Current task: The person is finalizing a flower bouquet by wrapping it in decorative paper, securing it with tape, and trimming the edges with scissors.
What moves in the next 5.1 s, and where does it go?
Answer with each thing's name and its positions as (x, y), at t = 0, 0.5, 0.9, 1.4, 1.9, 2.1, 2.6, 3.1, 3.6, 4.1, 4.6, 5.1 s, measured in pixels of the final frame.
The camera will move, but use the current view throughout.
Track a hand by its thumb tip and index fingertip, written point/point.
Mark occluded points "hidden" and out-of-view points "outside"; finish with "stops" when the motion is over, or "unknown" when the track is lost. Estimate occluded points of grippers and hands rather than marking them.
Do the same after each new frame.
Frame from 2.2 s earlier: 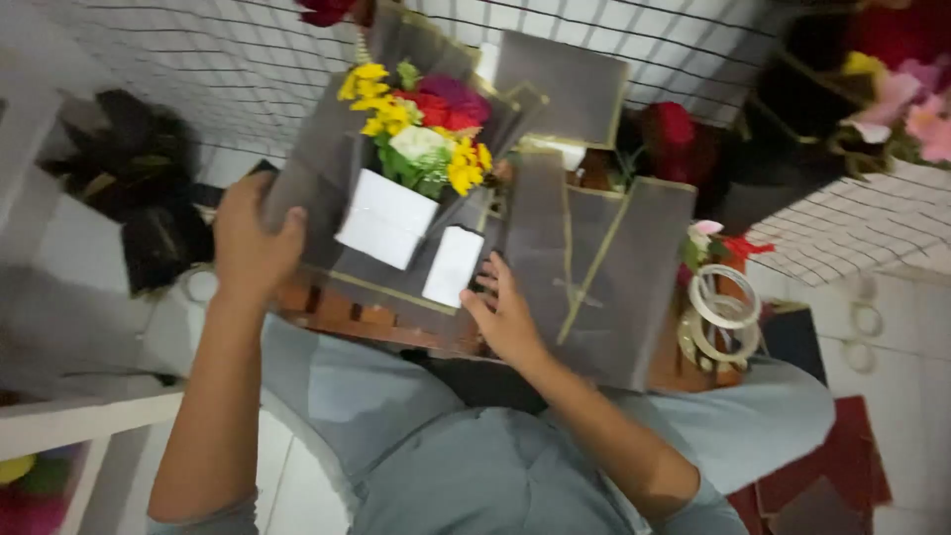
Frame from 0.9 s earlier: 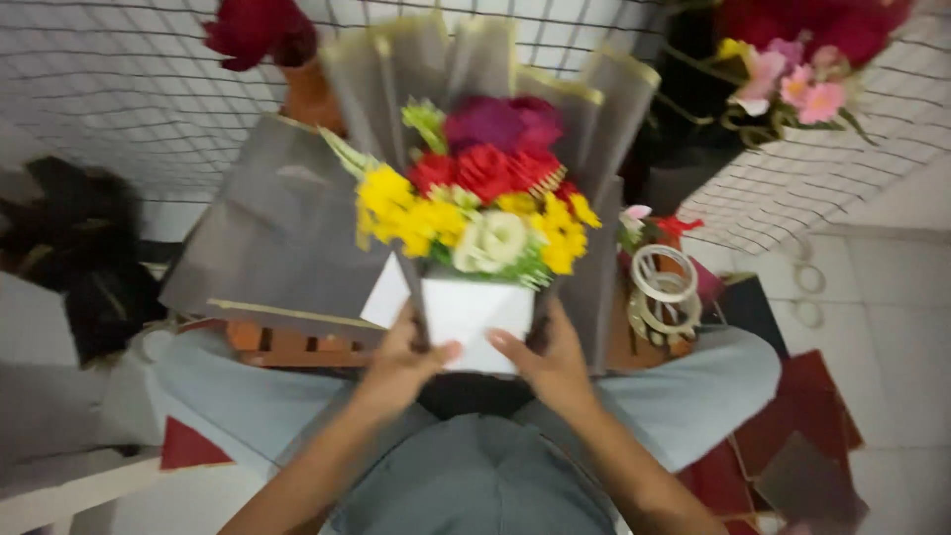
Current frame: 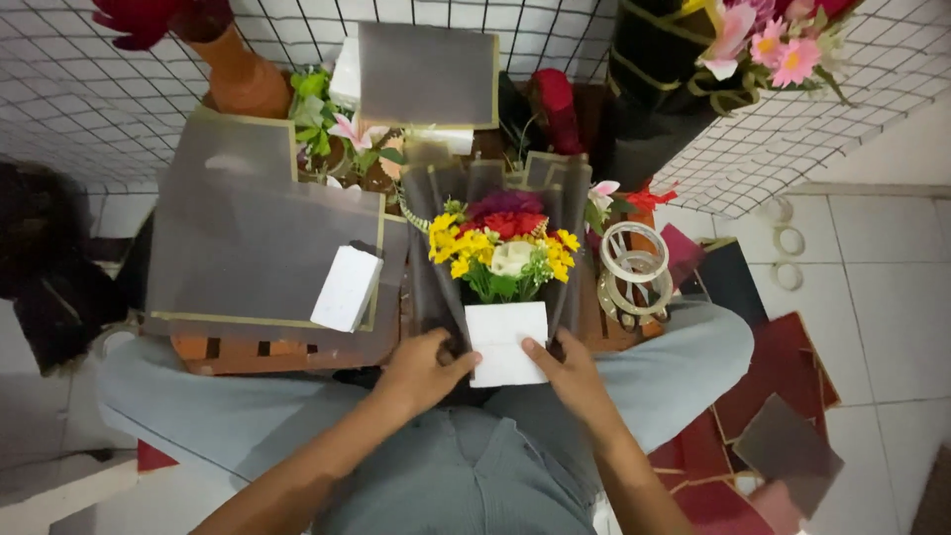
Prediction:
flower bouquet with white foam base: (502, 260) (501, 263) (502, 255) (494, 268) (492, 271) (494, 271) (494, 267) (493, 263) (497, 254) (508, 223) (508, 226) (506, 232)
folded gray gold-edged wrapping sheet: (428, 290) (429, 294) (433, 283) (546, 216) (551, 212) (553, 215) (550, 210) (553, 205) (570, 174) (620, 127) (625, 146) (633, 144)
left hand: (477, 355)/(447, 340) (436, 333)/(406, 310) (431, 327)/(432, 331) (455, 340)/(449, 343) (459, 344)/(457, 358) (459, 347)/(457, 357) (465, 349)/(461, 360) (474, 348)/(436, 315) (471, 364)/(451, 319) (467, 340)/(454, 281) (457, 320)/(445, 261) (416, 316)/(403, 265)
right hand: (524, 339)/(531, 345) (540, 336)/(557, 321) (562, 331)/(576, 318) (545, 345)/(550, 342) (536, 348)/(537, 355) (531, 348)/(535, 361) (533, 345)/(534, 354) (517, 345)/(531, 333) (514, 349)/(536, 309) (529, 329)/(551, 275) (534, 311)/(553, 262) (532, 308)/(553, 260)

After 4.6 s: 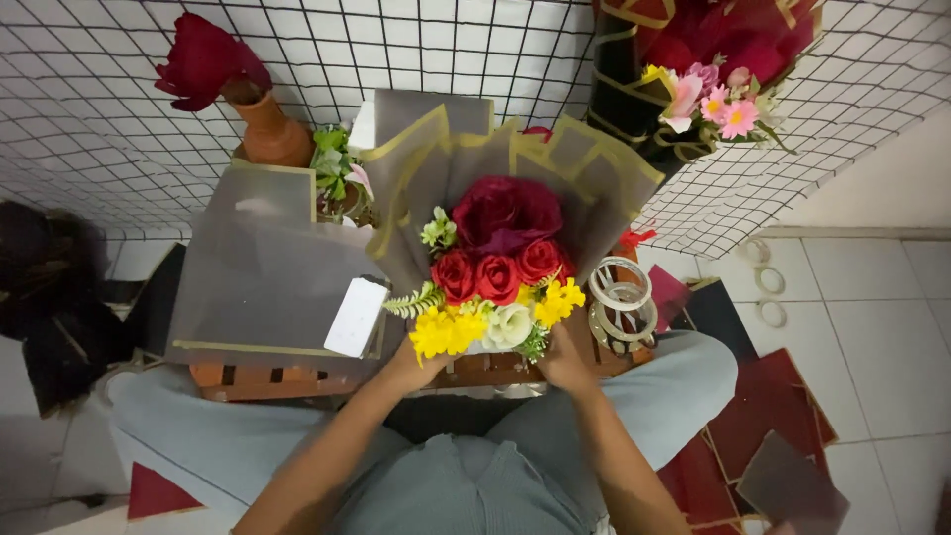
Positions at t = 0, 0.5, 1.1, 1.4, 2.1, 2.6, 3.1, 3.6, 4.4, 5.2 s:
flower bouquet with white foam base: (496, 265) (495, 271) (489, 279) (489, 269) (496, 257) (489, 239) (479, 239) (446, 247) (388, 267) (247, 275)
folded gray gold-edged wrapping sheet: (597, 193) (604, 192) (608, 201) (612, 198) (616, 187) (596, 160) (586, 204) (575, 210) (518, 214) (554, 197)
left hand: (450, 353)/(438, 297) (411, 349)/(399, 302) (393, 364)/(380, 324) (390, 367)/(378, 330) (460, 322)/(445, 293) (462, 315)/(448, 294) (447, 312)/(444, 290) (438, 360)/(438, 322) (382, 392)/(394, 338) (277, 406)/(271, 369)
right hand: (523, 344)/(539, 299) (521, 341)/(539, 296) (522, 339)/(540, 295) (521, 339)/(539, 295) (520, 334)/(530, 296) (510, 328)/(527, 292) (539, 290)/(524, 292) (529, 307)/(531, 309) (497, 302)/(520, 289) (581, 300)/(582, 291)

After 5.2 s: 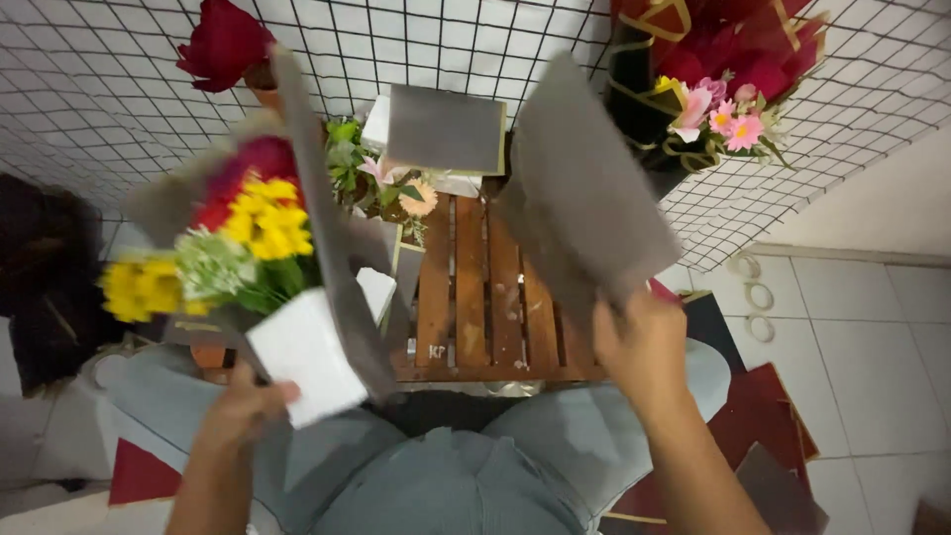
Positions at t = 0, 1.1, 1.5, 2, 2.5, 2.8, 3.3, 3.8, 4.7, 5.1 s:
flower bouquet with white foam base: (260, 260) (221, 243) stops
folded gray gold-edged wrapping sheet: (582, 201) (489, 286) (499, 281) (475, 290) (480, 293) stops
roll of clear yellowish tape: (623, 323) (623, 323) (623, 323) (623, 323) (623, 323) (623, 323) (623, 323) (620, 320) (546, 344) (516, 339)
left hand: (283, 393)/(276, 356) (320, 341)/(294, 293) (441, 320)/(432, 278) (420, 329)/(420, 309) (421, 331)/(428, 311) (425, 331)/(431, 312) (424, 333)/(438, 321) (473, 328)/(479, 314) (536, 332)/(529, 349) (480, 323)/(491, 347)
right hand: (604, 303)/(606, 293) (498, 399)/(483, 342) (501, 369)/(501, 332) (500, 359)/(506, 321) (507, 389)/(485, 339) (501, 385)/(488, 336) (515, 369)/(533, 317) (613, 329)/(622, 327) (591, 342)/(574, 344) (580, 344)/(553, 345)

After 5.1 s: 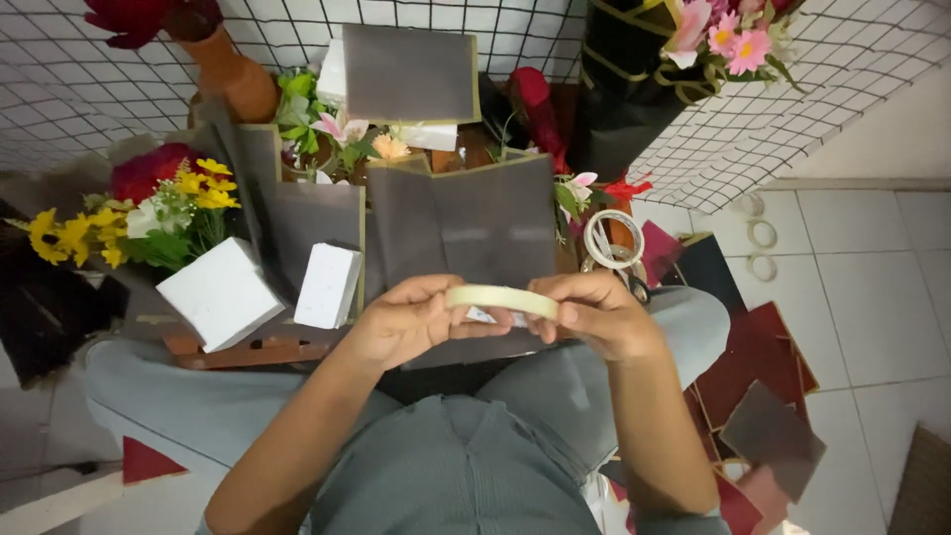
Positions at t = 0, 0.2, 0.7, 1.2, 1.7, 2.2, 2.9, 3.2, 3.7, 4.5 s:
roll of clear yellowish tape: (501, 303) (484, 292) (481, 275) (457, 256) (446, 246) (435, 268) (427, 284) (431, 284) (432, 292) (433, 279)
left hand: (445, 297)/(460, 321) (426, 289)/(476, 284) (436, 271)/(440, 316) (410, 265)/(441, 269) (418, 270)/(440, 268) (422, 289)/(444, 234) (412, 272)/(419, 268) (386, 255)/(399, 259) stops
right hand: (558, 310)/(531, 311) (542, 307)/(523, 310) (530, 257)/(521, 280) (503, 261)/(472, 226) (454, 279)/(447, 234) (451, 279)/(425, 284) (459, 315)/(427, 297) (475, 313)/(444, 307) (470, 321)/(447, 321) (476, 287)/(447, 287)

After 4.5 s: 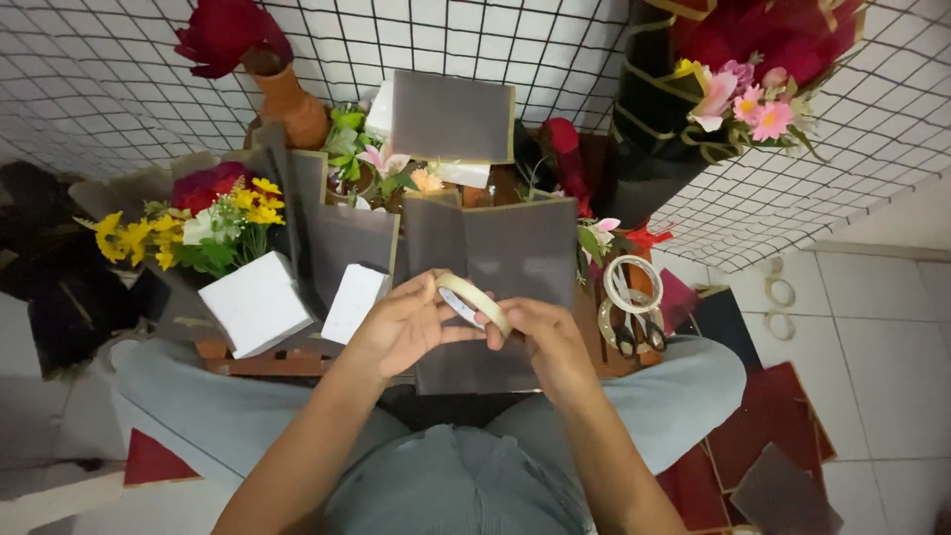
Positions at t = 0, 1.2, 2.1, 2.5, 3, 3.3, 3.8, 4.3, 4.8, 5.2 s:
roll of clear yellowish tape: (471, 303) (467, 290) (462, 312) (462, 318) (462, 327) (468, 310) (459, 318) (475, 341) (485, 370) (503, 337)
left hand: (430, 274)/(446, 284) (476, 343)/(481, 312) (460, 339)/(475, 360) (458, 343)/(468, 365) (448, 334)/(473, 337) (462, 344)/(442, 301) (472, 349)/(457, 296) (480, 362)/(479, 325) (492, 341)/(501, 336) (515, 341)/(519, 318)
right hand: (511, 316)/(482, 313) (482, 326)/(485, 303) (499, 341)/(479, 337) (507, 336)/(482, 337) (488, 333)/(470, 329) (498, 328)/(496, 294) (476, 336)/(473, 300) (483, 333)/(488, 333) (559, 311)/(554, 285) (637, 350)/(650, 344)

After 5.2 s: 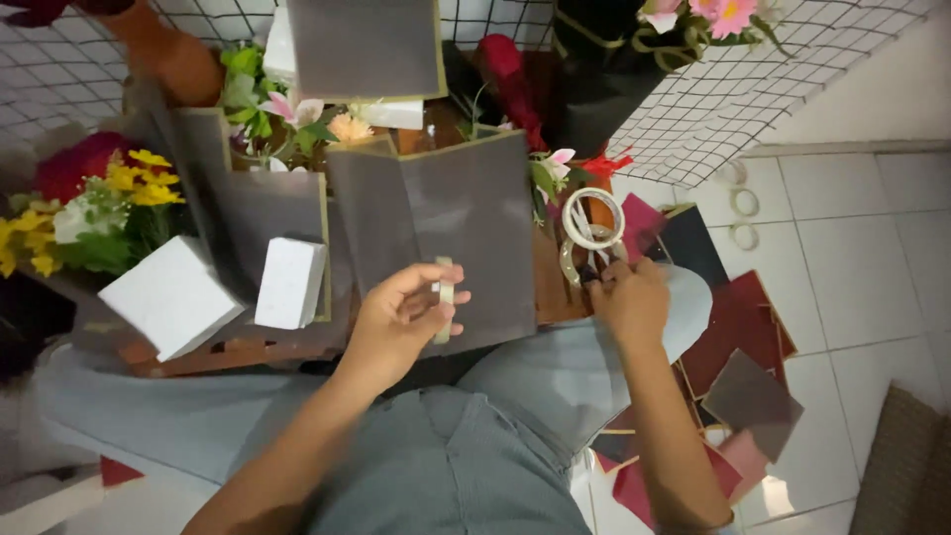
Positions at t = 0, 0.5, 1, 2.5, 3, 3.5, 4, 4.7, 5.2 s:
roll of clear yellowish tape: (443, 302) (437, 304) (432, 313) (432, 308) (449, 319) (441, 329) (439, 326) (411, 411) (424, 414)
black-handled scissors: (597, 263) (605, 326) (550, 314) (476, 252) (484, 264) (478, 274) (477, 271) (493, 340) (524, 388)
left hand: (456, 304)/(459, 278) (453, 310)/(469, 283) (437, 295)/(450, 279) (426, 295)/(436, 267) (405, 304)/(424, 284) (413, 292)/(422, 299) (426, 320)/(427, 280) (425, 415)/(426, 303) (441, 422)/(448, 312)
right hand: (597, 287)/(610, 280) (621, 333)/(613, 342) (562, 348)/(568, 310) (439, 280)/(459, 254) (454, 289)/(468, 263) (447, 293)/(465, 265) (446, 296)/(461, 267) (472, 384)/(463, 348) (563, 432)/(535, 392)

